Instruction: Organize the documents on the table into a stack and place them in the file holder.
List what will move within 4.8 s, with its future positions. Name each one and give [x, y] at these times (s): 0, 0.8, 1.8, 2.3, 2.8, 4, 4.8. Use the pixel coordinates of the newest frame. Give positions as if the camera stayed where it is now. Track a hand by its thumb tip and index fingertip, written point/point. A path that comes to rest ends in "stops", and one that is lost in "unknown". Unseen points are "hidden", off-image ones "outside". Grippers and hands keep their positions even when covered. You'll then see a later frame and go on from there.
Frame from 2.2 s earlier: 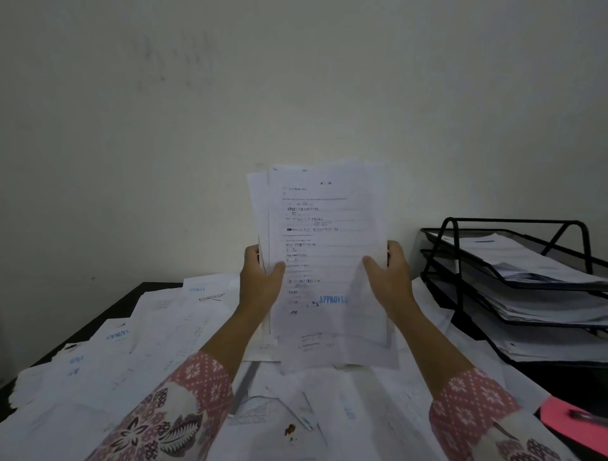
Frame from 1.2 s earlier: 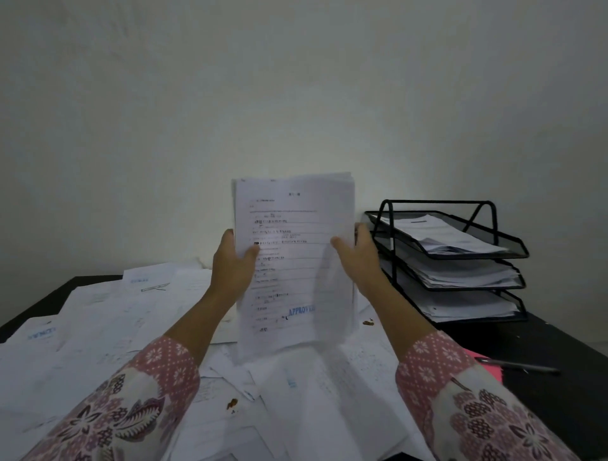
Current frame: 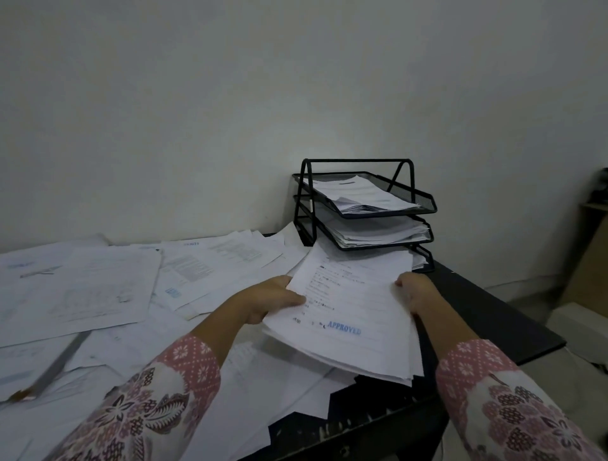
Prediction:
paper stack stamped APPROVED: [350, 306] [372, 271] [368, 262] stops
left hand: [305, 300]/[307, 289] [335, 281]/[327, 267] [347, 267]/[335, 261] [313, 270]/[312, 263] [209, 310]/[199, 289] [195, 292]/[192, 293] [213, 281]/[205, 290]
right hand: [400, 282]/[401, 281] [410, 280]/[413, 279] [404, 262]/[406, 259] [365, 260]/[363, 252] [262, 294]/[266, 290] [247, 277]/[273, 267] [256, 267]/[269, 259]

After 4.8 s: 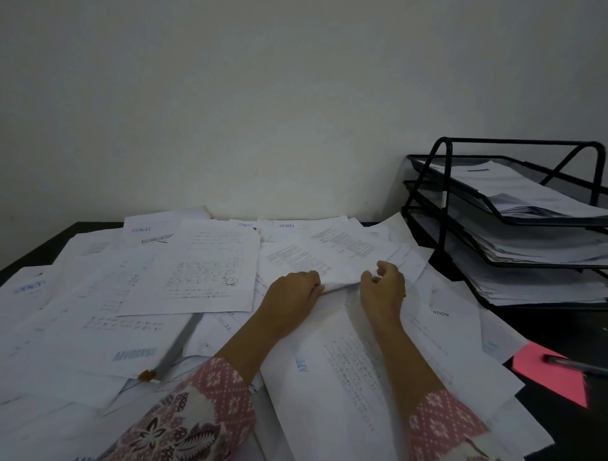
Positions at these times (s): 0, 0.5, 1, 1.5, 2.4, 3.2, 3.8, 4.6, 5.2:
paper stack stamped LUNAS: [321, 255] [344, 263] [306, 257] [260, 289] [213, 271] [234, 295] [216, 295] [205, 268] [245, 211]
left hand: [322, 280]/[312, 287] [268, 268]/[270, 266] [197, 286]/[145, 275] [196, 295]/[181, 294] [149, 298]/[140, 274] [165, 300]/[161, 281] [158, 318]/[169, 299] [147, 294]/[135, 259] [180, 224]/[174, 208]
right hand: [369, 269]/[381, 259] [389, 286]/[396, 273] [356, 275]/[361, 261] [309, 277]/[310, 271] [305, 324]/[315, 306] [318, 288]/[314, 283] [289, 287]/[268, 288] [249, 259]/[269, 254] [301, 189]/[318, 174]

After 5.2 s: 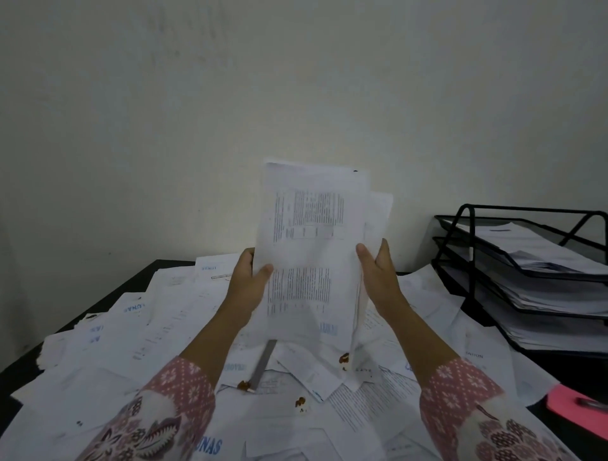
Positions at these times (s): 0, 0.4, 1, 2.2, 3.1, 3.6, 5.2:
paper stack stamped LUNAS: [312, 255] [321, 269] [329, 275] [444, 342] [546, 322] [550, 314] [539, 295]
left hand: [270, 262]/[266, 250] [283, 252]/[275, 242] [282, 255]/[281, 250] [413, 350]/[416, 336] [505, 329]/[513, 320] [528, 332]/[543, 329] [534, 317]/[515, 283]
right hand: [362, 240]/[371, 230] [376, 230]/[378, 240] [383, 252]/[382, 249] [540, 325]/[530, 321] outside outside outside

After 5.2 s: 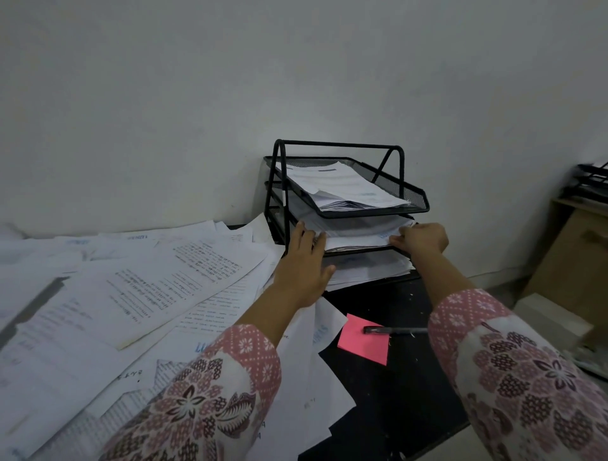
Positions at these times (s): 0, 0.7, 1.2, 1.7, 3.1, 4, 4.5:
paper stack with gray-edged top sheet: outside outside outside outside [107, 318] [144, 335] [120, 344]
left hand: [333, 260]/[320, 227] [157, 309]/[169, 281] outside outside [4, 320]/outside [56, 326]/[16, 319] [24, 335]/[6, 317]
right hand: [402, 229]/[405, 228] [235, 263]/[243, 261] [104, 330]/[141, 298] [108, 324]/[136, 295] [151, 310]/[177, 289] [148, 316]/[186, 276] [144, 318]/[161, 279]

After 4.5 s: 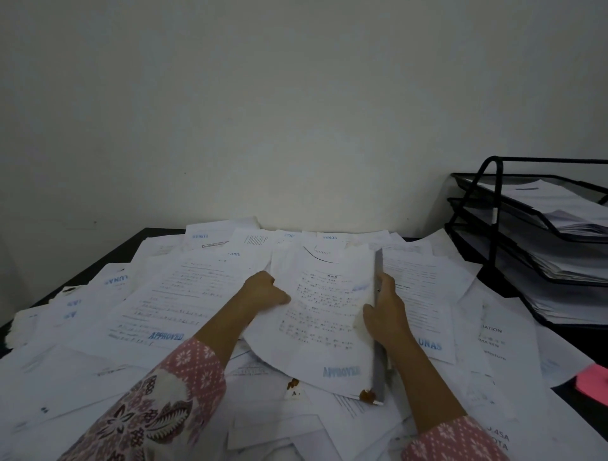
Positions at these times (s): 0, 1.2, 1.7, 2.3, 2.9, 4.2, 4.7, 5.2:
paper stack with gray-edged top sheet: [320, 321] [310, 318] [297, 306] [304, 316] [270, 290] [306, 304] [296, 292] [292, 290]
left hand: [290, 296]/[274, 281] [276, 299]/[265, 281] [261, 291]/[251, 276] [273, 301]/[257, 279] [240, 284]/[224, 262] [150, 293]/[132, 295] [143, 291]/[113, 282] [134, 288]/[136, 274]
right hand: [368, 304]/[378, 274] [443, 307]/[445, 308] [438, 290]/[436, 282] [382, 293]/[379, 292] [378, 309]/[388, 291] [356, 301]/[357, 290] [345, 297]/[345, 286] [338, 295]/[338, 284]

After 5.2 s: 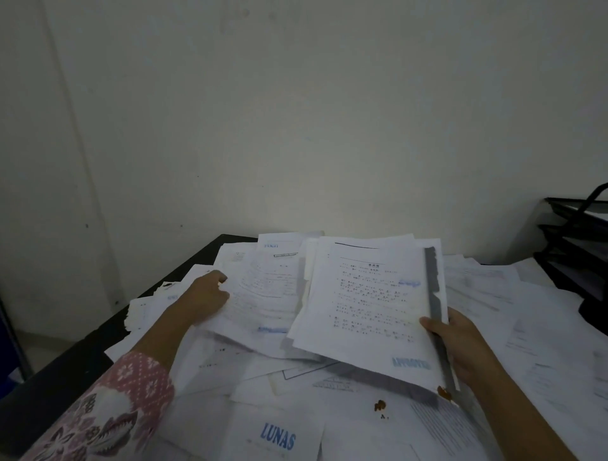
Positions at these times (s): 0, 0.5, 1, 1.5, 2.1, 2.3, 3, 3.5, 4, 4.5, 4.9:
paper stack with gray-edged top sheet: [375, 309] [353, 334] [375, 273] [403, 263] [421, 272] [414, 274] [466, 300] [551, 388] outside outside outside
left hand: [225, 289]/[225, 277] [307, 317]/[300, 322] [324, 282]/[317, 260] [355, 215]/[336, 203] [370, 201]/[357, 189] [363, 218]/[347, 202] [412, 232]/[400, 218] [500, 308]/[491, 288] outside/[595, 362] outside outside
right hand: [421, 319]/[419, 308] [401, 329]/[401, 317] [418, 288]/[430, 284] [465, 236]/[483, 219] [509, 218]/[516, 204] [488, 234]/[501, 220] [562, 247]/[559, 249] outside outside outside outside

